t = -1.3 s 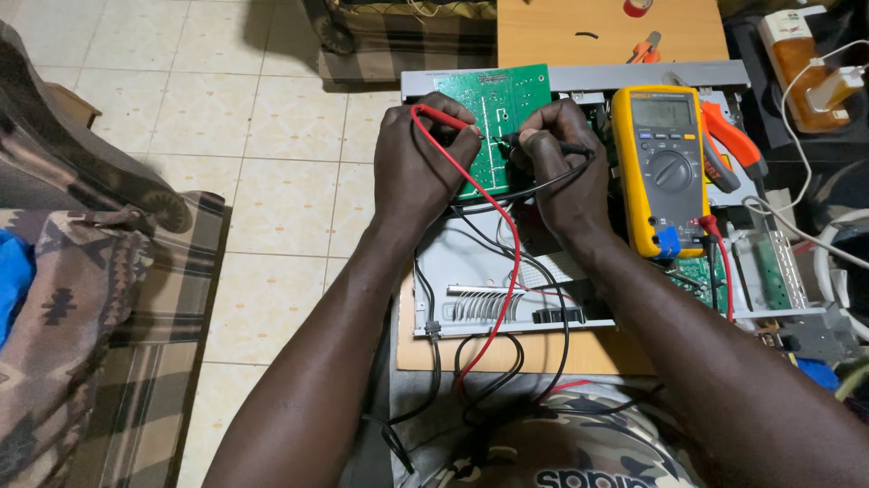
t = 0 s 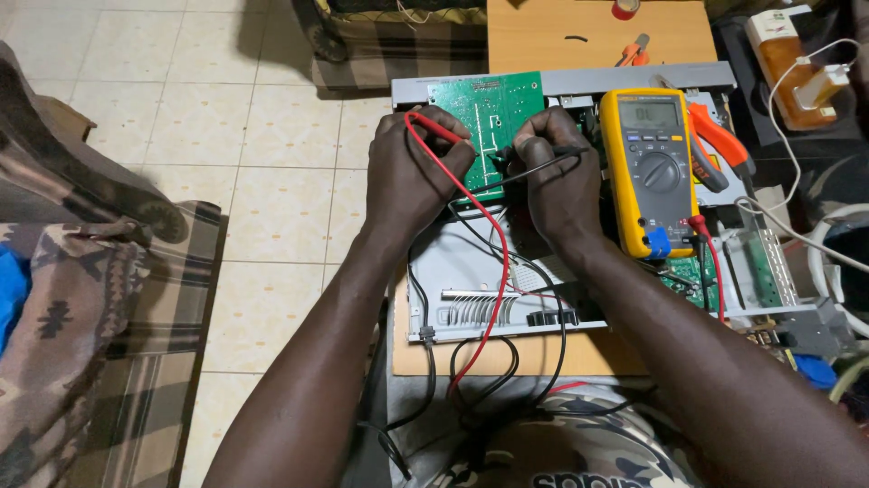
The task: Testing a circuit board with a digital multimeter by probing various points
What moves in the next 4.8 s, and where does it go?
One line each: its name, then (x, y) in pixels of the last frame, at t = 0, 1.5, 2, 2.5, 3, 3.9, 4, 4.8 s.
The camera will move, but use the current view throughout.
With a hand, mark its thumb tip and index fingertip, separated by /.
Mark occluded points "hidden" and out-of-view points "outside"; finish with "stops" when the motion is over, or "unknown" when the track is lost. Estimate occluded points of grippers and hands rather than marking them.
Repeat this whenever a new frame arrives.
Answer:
red multimeter probe: (437, 129) (443, 138) (443, 141) (445, 142) (444, 141) (441, 141) (439, 138) (408, 176)
black multimeter probe: (535, 153) (542, 154) (541, 155) (540, 157) (543, 156) (546, 157) (546, 156) (550, 196)
left hand: (466, 149)/(467, 140) (470, 161)/(470, 147) (472, 164)/(471, 153) (470, 167)/(471, 160) (466, 167)/(468, 155) (465, 171)/(471, 163) (466, 167)/(467, 158) (436, 181)/(434, 166)
right hand: (518, 140)/(514, 146) (522, 136)/(517, 153) (530, 135)/(525, 157) (542, 138)/(524, 152) (534, 143)/(535, 167) (538, 133)/(521, 145) (547, 128)/(514, 141) (526, 190)/(522, 177)

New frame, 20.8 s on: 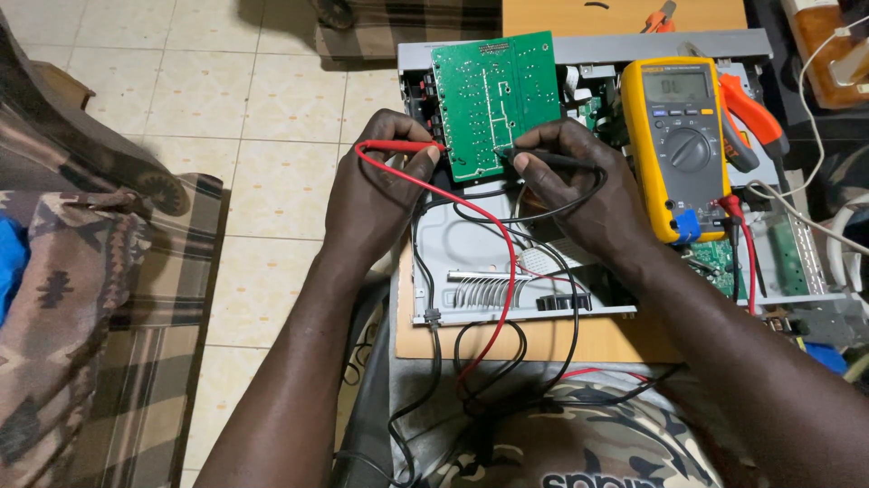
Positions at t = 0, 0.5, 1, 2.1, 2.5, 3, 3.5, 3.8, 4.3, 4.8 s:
red multimeter probe: (406, 145) (405, 145) (406, 145) (405, 146) (404, 144) (399, 150) (383, 139) (388, 141) (402, 143) (404, 144)
left hand: (435, 150)/(429, 137) (435, 149)/(430, 137) (433, 151)/(427, 140) (433, 151)/(428, 139) (433, 151)/(427, 140) (432, 157)/(423, 147) (415, 143)/(409, 145) (418, 146)/(411, 150) (434, 151)/(427, 144) (434, 153)/(428, 143)

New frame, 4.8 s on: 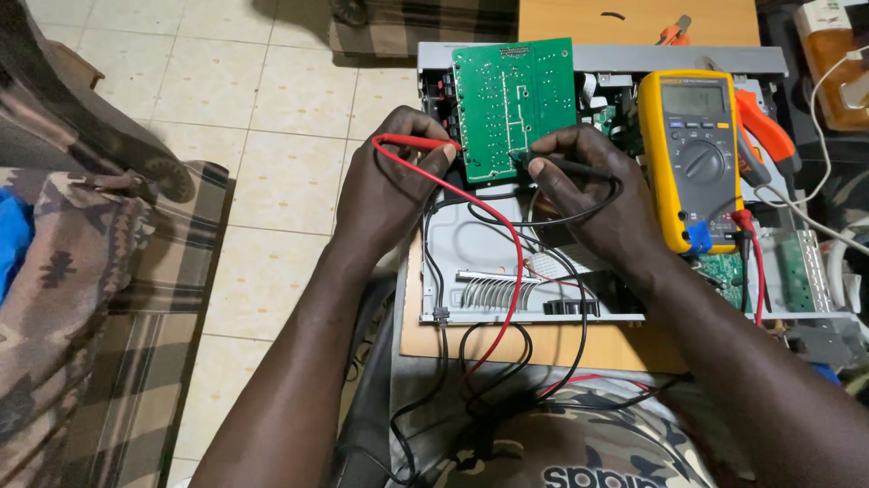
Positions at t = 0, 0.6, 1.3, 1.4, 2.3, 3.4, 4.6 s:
right hand: (528, 164)/(530, 149) (529, 158)/(533, 140) (526, 154)/(529, 138) (526, 153)/(528, 137) (530, 152)/(532, 136) (536, 149)/(538, 134) (526, 153)/(529, 136)

